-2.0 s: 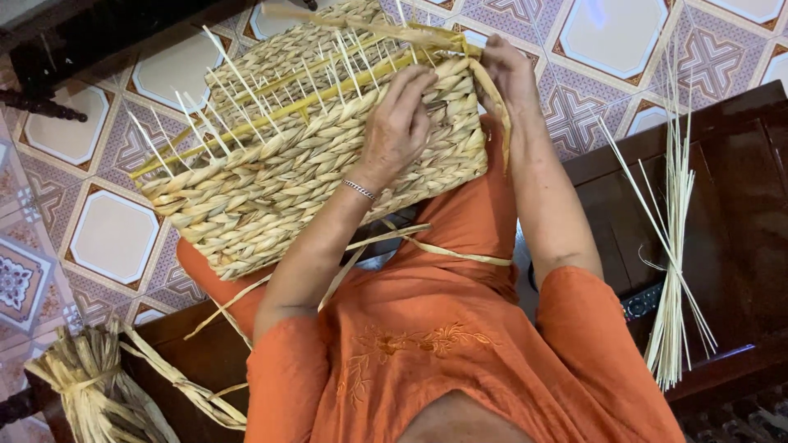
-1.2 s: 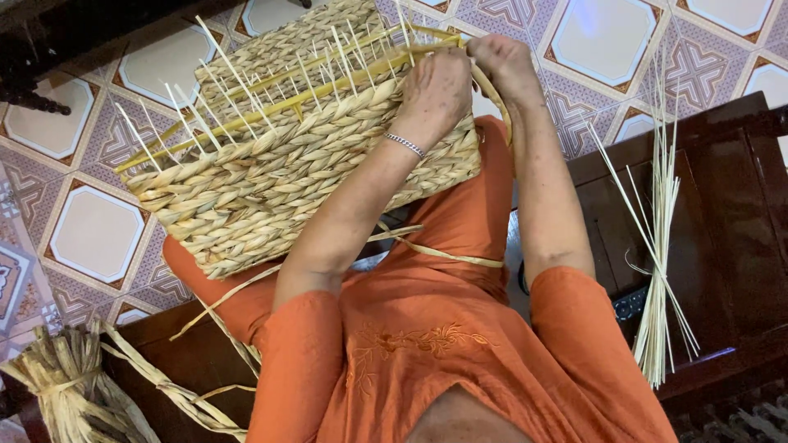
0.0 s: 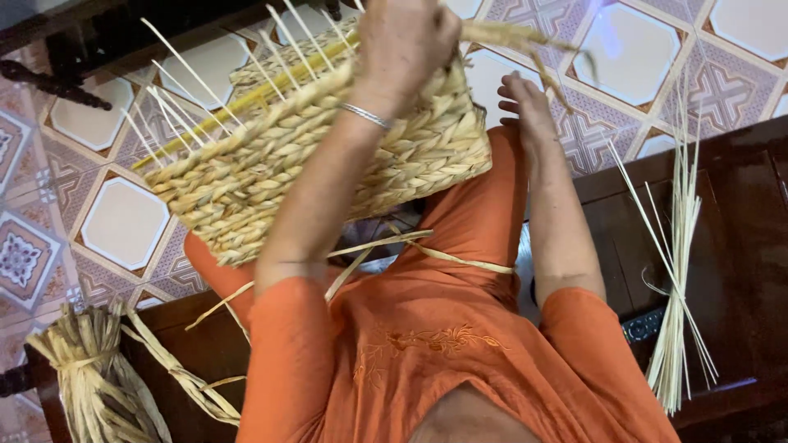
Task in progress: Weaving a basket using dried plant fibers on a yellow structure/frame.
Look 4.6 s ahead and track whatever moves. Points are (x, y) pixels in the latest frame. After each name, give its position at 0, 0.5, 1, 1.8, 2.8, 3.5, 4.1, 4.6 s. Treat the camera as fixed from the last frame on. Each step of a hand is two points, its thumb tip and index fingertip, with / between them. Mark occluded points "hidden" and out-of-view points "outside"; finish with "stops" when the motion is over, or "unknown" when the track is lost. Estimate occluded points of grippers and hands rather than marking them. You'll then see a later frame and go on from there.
woven basket on yellow frame: (326, 129) (380, 114) (348, 160) (310, 189) (335, 179) (316, 191) stops
broad dried fiber strand: hidden hidden hidden hidden (128, 313) (386, 201) (382, 210) (379, 217)
thin dried fiber strand: hidden hidden hidden hidden (172, 274) (172, 296) (173, 319) (216, 393)
left hand: (447, 9)/(430, 27) (215, 68)/(215, 100) (216, 192)/(225, 204) (223, 209)/(221, 193) (178, 325)/(185, 316) (276, 258)/(258, 235) (141, 310)/(128, 309) (139, 418)/(96, 438)
right hand: (522, 71)/(507, 76) (490, 97)/(541, 51) (457, 221)/(472, 215) (329, 241)/(317, 224) (364, 216)/(370, 200) (421, 139)/(389, 155) (418, 153)/(393, 135) (285, 194)/(275, 192)

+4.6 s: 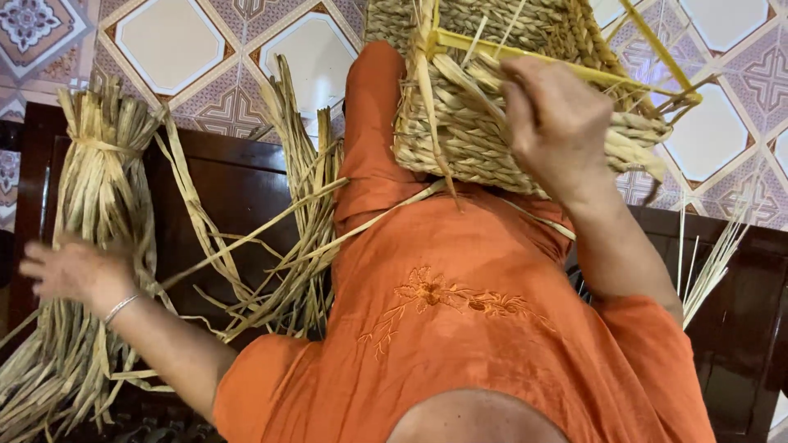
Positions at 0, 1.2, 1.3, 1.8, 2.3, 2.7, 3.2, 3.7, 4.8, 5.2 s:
woven basket on yellow frame: (517, 92) (511, 59) (510, 57) (510, 65) (512, 66) (518, 64) (521, 69) (520, 69) (520, 68) (525, 65)
broad dried fiber strand: (609, 145) (549, 118) (548, 127) (496, 109) (508, 116) (511, 126) (513, 132) (501, 112) (526, 73) (531, 84)
thin dried fiber strand: (228, 249) (210, 337) stops
left hand: (126, 235)/(71, 232) (431, 48)/(438, 17) (434, 47)/(438, 27) (440, 56)/(441, 46) (461, 50)/(472, 16) (472, 97)/(475, 63) (460, 69)/(454, 73) (470, 32)/(484, 26) (481, 87)/(472, 77) (498, 40)/(504, 34)
right hand: (512, 74)/(507, 66) (442, 54)/(456, 53) (435, 78)/(460, 73) (486, 55)/(498, 54) (515, 59)/(533, 65) (505, 53)/(523, 68) (513, 70)/(540, 84) (502, 117)/(530, 109) (511, 78)/(548, 76) (528, 94)/(549, 101)

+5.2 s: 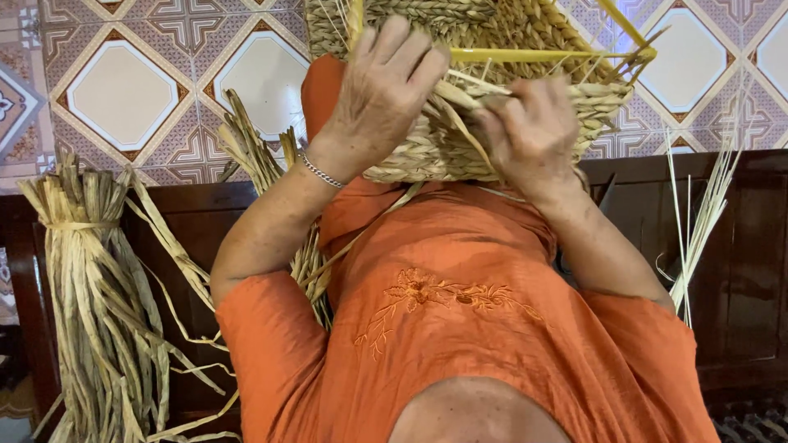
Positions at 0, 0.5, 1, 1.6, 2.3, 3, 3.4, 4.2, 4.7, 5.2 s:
woven basket on yellow frame: (465, 76) (469, 82) (469, 81) (468, 81) (480, 89) (479, 91) (474, 90) (477, 88) (469, 89) (468, 88)
broad dried fiber strand: (474, 96) (500, 105) (490, 107) (489, 107) (555, 156) (556, 157) (553, 163) (548, 160) (480, 127) (475, 124)
left hand: (428, 65)/(433, 57) (429, 68)/(427, 57) (432, 70)/outside (438, 120)/(459, 75) (430, 73)/(444, 63) (436, 80)/(446, 78) unknown
right hand: (475, 106)/(497, 108) (477, 144)/(489, 139) (510, 130)/(515, 115) (526, 110)/(528, 101) (451, 114)/(449, 99) (452, 111)/(449, 103) (455, 118)/(437, 96) (451, 122)/(441, 96) (513, 101)/(510, 86) (505, 107)/(515, 105)

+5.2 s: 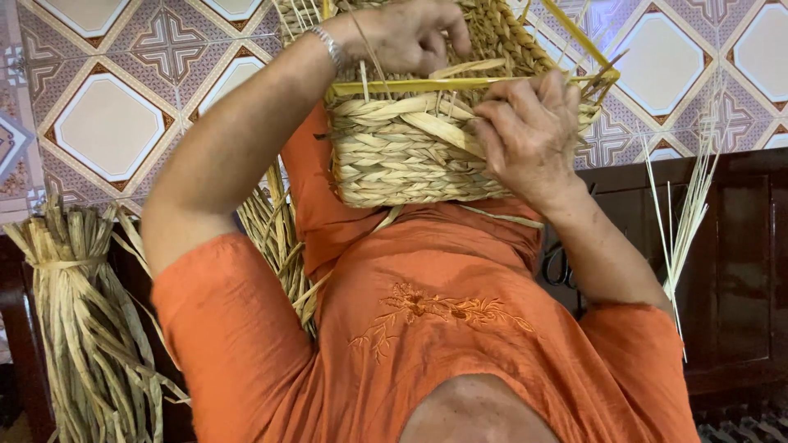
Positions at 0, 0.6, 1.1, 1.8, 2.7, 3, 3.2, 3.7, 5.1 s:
broad dried fiber strand: (453, 133) (454, 131) (453, 129) (452, 125) (591, 71) (564, 119) (568, 123) (478, 58) hidden
left hand: (438, 75)/(461, 55) (391, 125)/(405, 92) (420, 129)/(428, 100) (419, 116)/(415, 105) (346, 98)/(364, 82) (405, 21)/(405, 16) (461, 72)/(454, 68) (427, 34)/(453, 15) (341, 73)/(376, 36)
right hand: (480, 115)/(488, 112) (486, 108)/(494, 128) (482, 132)/(492, 139) (462, 142)/(475, 122) (459, 82)/(478, 58) (463, 93)/(464, 44) (461, 90)/(451, 10) (441, 127)/(451, 88) (440, 91)/(433, 98)

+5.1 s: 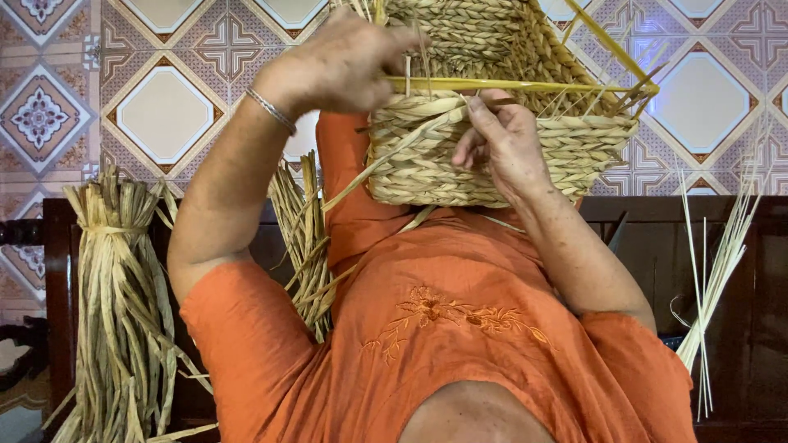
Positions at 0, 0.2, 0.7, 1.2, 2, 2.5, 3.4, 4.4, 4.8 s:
woven basket on yellow frame: (486, 98) (487, 97) (491, 99) (489, 96) (486, 100) (487, 99) (489, 96) (474, 95) (469, 92)
broad dried fiber strand: hidden hidden hidden (371, 29) (430, 52) (470, 67) (539, 66) (395, 138) (372, 178)
left hand: (383, 75)/(421, 44) (397, 101)/(426, 54) (403, 87)/(393, 72) (444, 94)/(424, 94) (504, 80)/(519, 26) (460, 69)/(432, 76) (367, 104)/(339, 103) (353, 180)/(345, 143) (430, 84)/(433, 65)
right hand: (475, 102)/(467, 109) (476, 101)/(471, 109) (480, 97)/(468, 92) (474, 98)/(460, 85) (471, 135)/(465, 96) (443, 127)/(464, 80) (476, 102)/(467, 98) (450, 87)/(440, 81) (457, 90)/(447, 74)

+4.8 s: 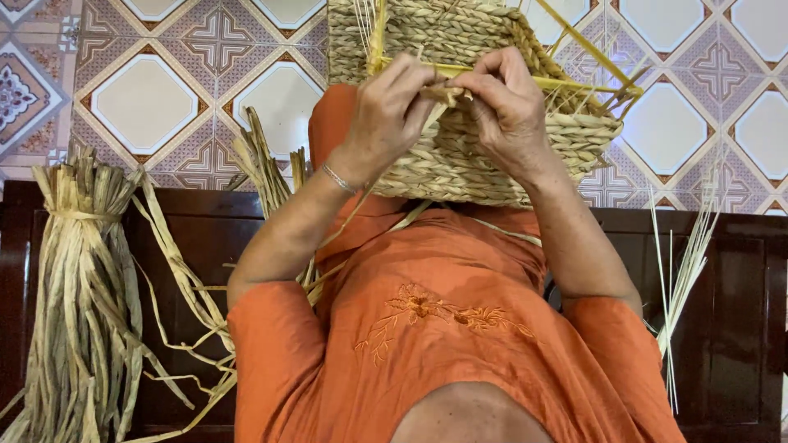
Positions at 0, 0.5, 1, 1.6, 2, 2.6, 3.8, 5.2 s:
woven basket on yellow frame: (474, 98) (470, 103) (468, 110) (452, 120) (438, 119) (446, 120) (433, 127) (466, 132)
broad dried fiber strand: (376, 178) (406, 180) (401, 188) (405, 198) (389, 195) (404, 203) (408, 202) (376, 225)
loose bunch of dried fiber strands: (268, 178) (268, 178) (268, 178) (293, 213) (283, 205) (294, 214) (155, 319) (185, 313)
left hand: (437, 89)/(441, 71) (404, 91)/(408, 71) (380, 127)/(372, 137) (255, 140)/(253, 141) (318, 178)/(249, 150) (319, 234)/(284, 207) (212, 238)/(207, 234) (429, 125)/(424, 109)
right hand: (463, 97)/(455, 80) (443, 100)/(441, 92) (431, 87)/(443, 94) (457, 80)/(461, 80) (446, 80)/(451, 78) (477, 92)/(473, 87) (482, 98)/(474, 94) (436, 140)/(443, 136)

